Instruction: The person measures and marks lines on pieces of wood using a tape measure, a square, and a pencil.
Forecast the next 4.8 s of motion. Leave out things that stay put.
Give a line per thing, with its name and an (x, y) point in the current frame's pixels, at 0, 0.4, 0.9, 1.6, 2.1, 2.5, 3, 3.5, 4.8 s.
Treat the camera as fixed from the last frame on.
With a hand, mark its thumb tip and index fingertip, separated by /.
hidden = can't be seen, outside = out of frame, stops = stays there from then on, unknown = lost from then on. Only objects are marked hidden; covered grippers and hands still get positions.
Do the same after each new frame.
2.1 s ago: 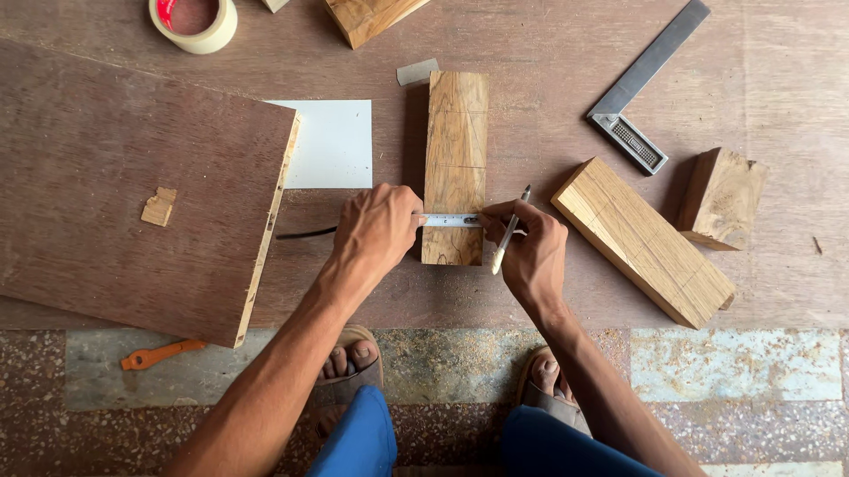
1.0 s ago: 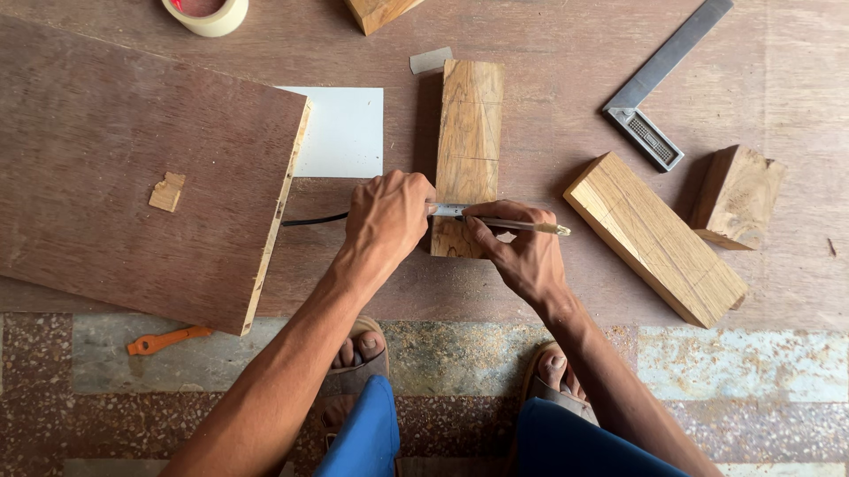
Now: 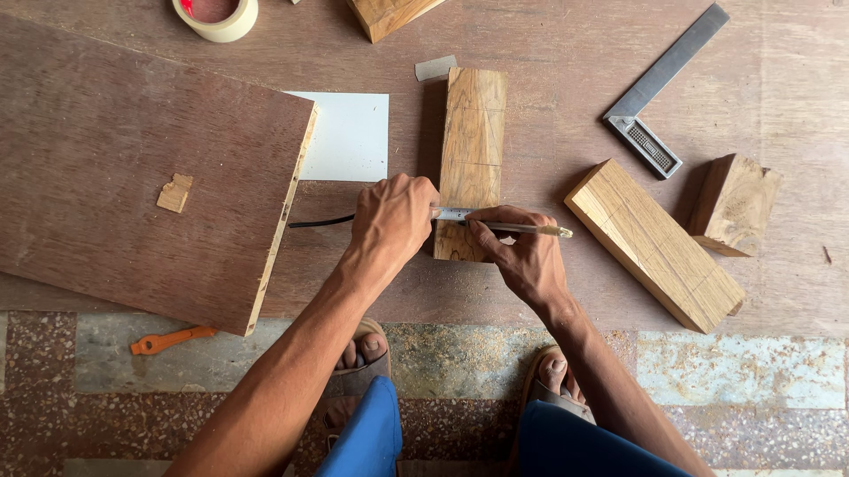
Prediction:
mottled wood block with pencil lines: (471, 163) (471, 163) (471, 163) (482, 176) (478, 219) (448, 170) (500, 156) (507, 144) (507, 144)
two-tone light wood block: (655, 245) (655, 245) (655, 245) (655, 245) (655, 245) (660, 239) (669, 258) stops
blue tape measure: (442, 213) (445, 192) (412, 222) (364, 265) stops
pencil with cream end: (523, 228) (518, 226) (567, 244) (498, 246) (599, 277) (672, 261) (668, 144) (656, 258) (505, 257)
metal try square: (645, 91) (645, 91) (645, 91) (645, 91) (645, 91) (645, 91) (661, 88) (633, 122) (442, 180)
left hand: (422, 202)/(415, 216) (420, 183)/(415, 198) (391, 208)/(385, 188) (452, 109)/(467, 56) (415, 248)/(415, 157) (413, 238)/(384, 165) (469, 229)/(430, 155) (495, 214)/(458, 163) (442, 196)/(433, 159)
right hand: (474, 227)/(473, 217) (473, 223)/(471, 216) (532, 213)/(517, 194) (467, 275)/(489, 205) (557, 267)/(588, 219) (634, 266)/(683, 223) (647, 140)/(662, 120) (600, 218)/(615, 191) (471, 242)/(479, 220)

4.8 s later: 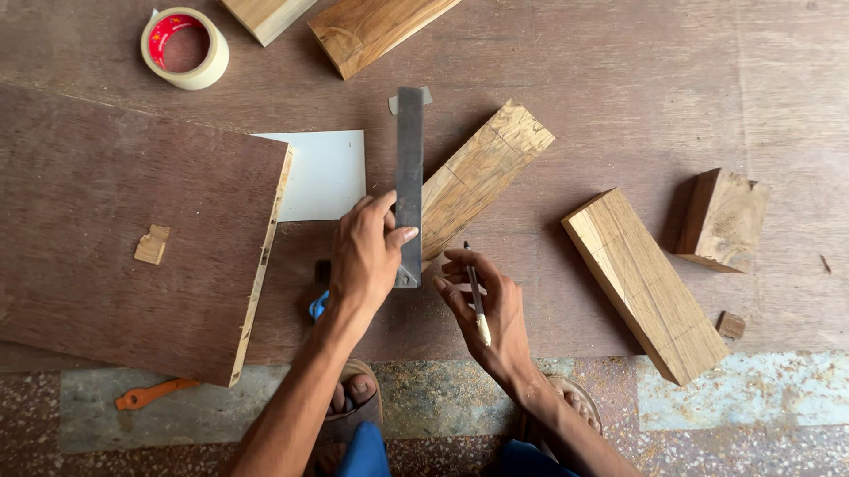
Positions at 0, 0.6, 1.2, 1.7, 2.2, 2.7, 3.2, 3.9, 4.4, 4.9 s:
mottled wood block with pencil lines: (471, 183) (471, 183) (471, 183) (471, 183) (471, 183) (475, 198) (485, 204) stops
two-tone light wood block: (645, 286) (645, 286) (645, 286) (645, 286) (645, 286) (632, 282) (430, 274) (424, 272) (504, 307) (431, 284)
pencil with cream end: (476, 294) (487, 252) (477, 331) (717, 175) (662, 174) (671, 330) (480, 354) (510, 374) (505, 372) (499, 370)
metal try square: (409, 219) (424, 204) (433, 213) (698, 114) (658, 86) (668, 137) stops
left hand: (410, 234)/(400, 198) (412, 211)/(402, 182) (445, 241)/(432, 230) (375, 105)/(355, 61) (391, 59)/outside (467, 287)/(428, 209) (411, 248)/(410, 257) (379, 224)/(370, 217) (489, 339)/(506, 339) (418, 248)/(394, 245)
right hand: (440, 282)/(448, 257) (439, 252)/(494, 201) (425, 308)/(434, 282) (679, 149)/(687, 146) (654, 144)/(674, 136) (630, 333)/(676, 275) (421, 362)/(473, 294) (461, 358)/(479, 319) (550, 330)/(502, 317) (462, 345)/(469, 311)

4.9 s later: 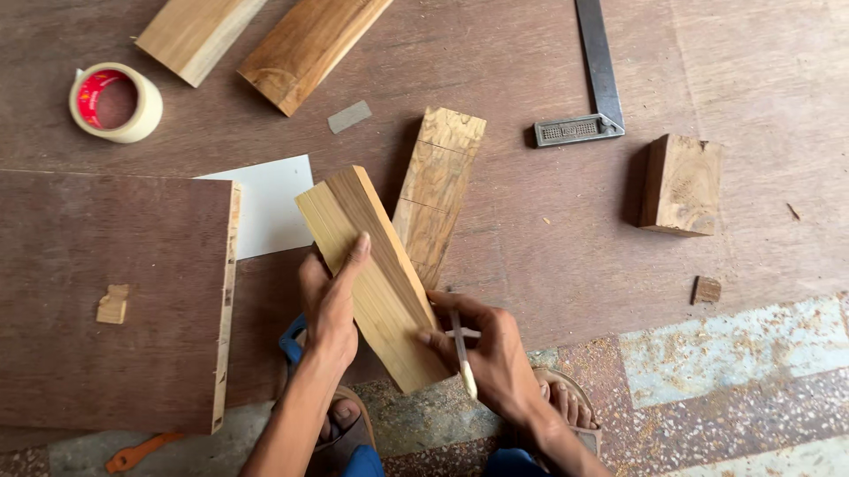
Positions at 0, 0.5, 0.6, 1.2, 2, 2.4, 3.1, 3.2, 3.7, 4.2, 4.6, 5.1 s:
two-tone light wood block: (377, 278) (375, 251) stops
pencil with cream end: (462, 351) (458, 321) stops
left hand: (364, 243)/(350, 243) (366, 218)/(345, 220) (367, 218)/(347, 218) (369, 214)/(358, 211) (371, 220)/(353, 214) (371, 220)/(354, 215) stops
right hand: (418, 333)/(429, 296) (418, 318)/(440, 284) (418, 316)/(438, 285) (421, 311)/(435, 287) stops

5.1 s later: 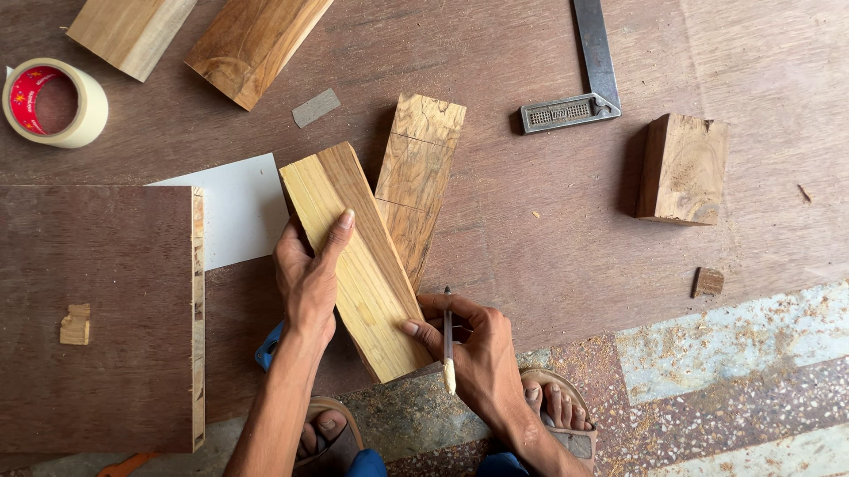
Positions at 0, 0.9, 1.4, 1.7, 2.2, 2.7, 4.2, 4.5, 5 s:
pencil with cream end: (448, 341) (449, 339) (449, 339) (449, 339) (451, 337) (449, 338) (448, 336) (450, 336) (525, 319)
right hand: (406, 329)/(420, 305) (406, 327)/(420, 305) (407, 328)/(421, 304) (408, 326)/(422, 303) (408, 325)/(420, 302) (407, 325)/(421, 301) (408, 327)/(422, 301) (408, 327)/(422, 301) (495, 260)/(475, 228)

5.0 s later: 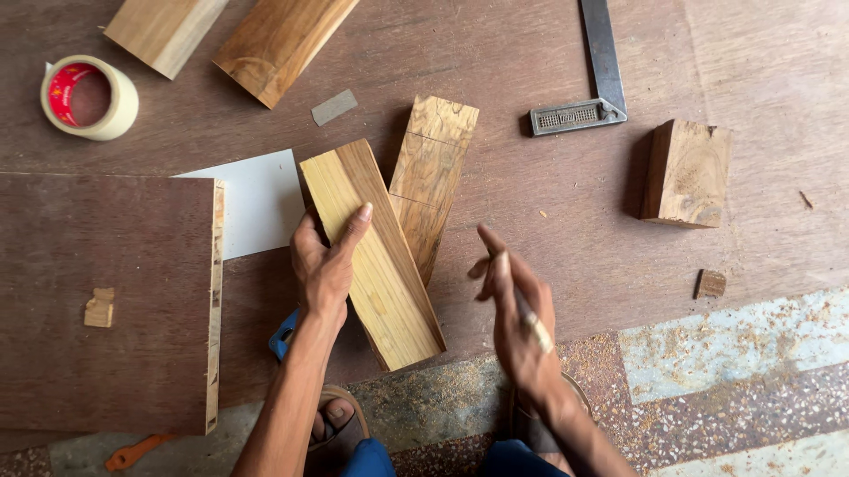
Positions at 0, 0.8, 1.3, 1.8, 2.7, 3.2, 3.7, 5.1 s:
mottled wood block with pencil lines: (428, 184) (428, 184) (428, 184) (428, 184) (428, 184) (404, 234) (401, 274) (427, 260)
two-tone light wood block: (373, 254) (374, 256) (372, 255) (375, 256) (370, 262) (275, 334) (353, 351) (397, 308)
pencil with cream end: (528, 315) (435, 216) (449, 247) (458, 274) (508, 270) (464, 178) (496, 334) (486, 396)
left hand: (365, 221)/(346, 218) (368, 221)/(346, 218) (363, 220)/(338, 215) (365, 221)/(333, 215) (352, 223)/(341, 217) (221, 289)/(242, 282) (322, 301)/(327, 301) (397, 286)/(343, 228)
right hand: (499, 257)/(480, 230) (406, 204)/(401, 194) (416, 232)/(408, 229) (421, 258)/(415, 248) (489, 235)/(448, 220) (434, 155)/(392, 140) (451, 362)/(480, 279) (435, 381)/(446, 342)

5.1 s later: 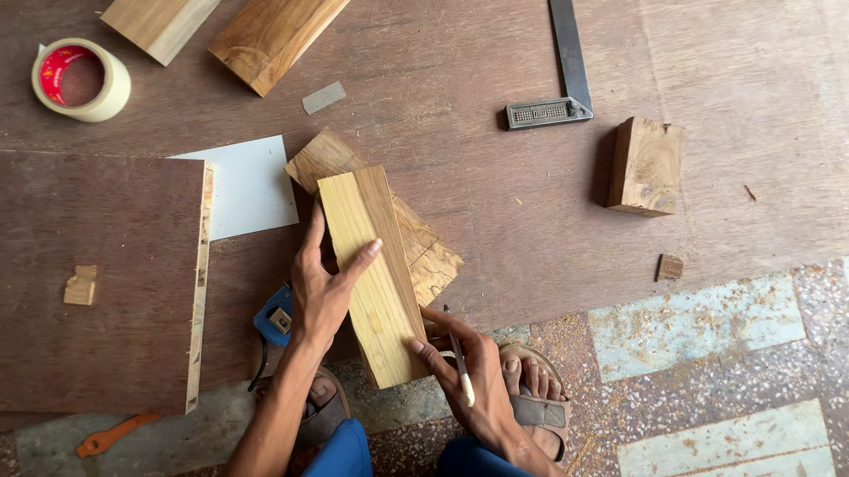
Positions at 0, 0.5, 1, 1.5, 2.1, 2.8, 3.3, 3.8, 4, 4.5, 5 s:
pencil with cream end: (459, 358) (461, 355) (457, 354) (458, 354) (460, 353) (460, 352) (460, 351) (459, 350) (459, 350) (459, 351) (526, 317)
right hand: (411, 343)/(421, 311) (413, 341)/(426, 309) (412, 344)/(428, 306) (411, 344)/(429, 307) (413, 345)/(430, 309) (412, 345)/(431, 308) (413, 344)/(429, 309) (412, 343)/(429, 308) (412, 344)/(430, 308) (411, 343)/(429, 306) (484, 269)/(469, 240)

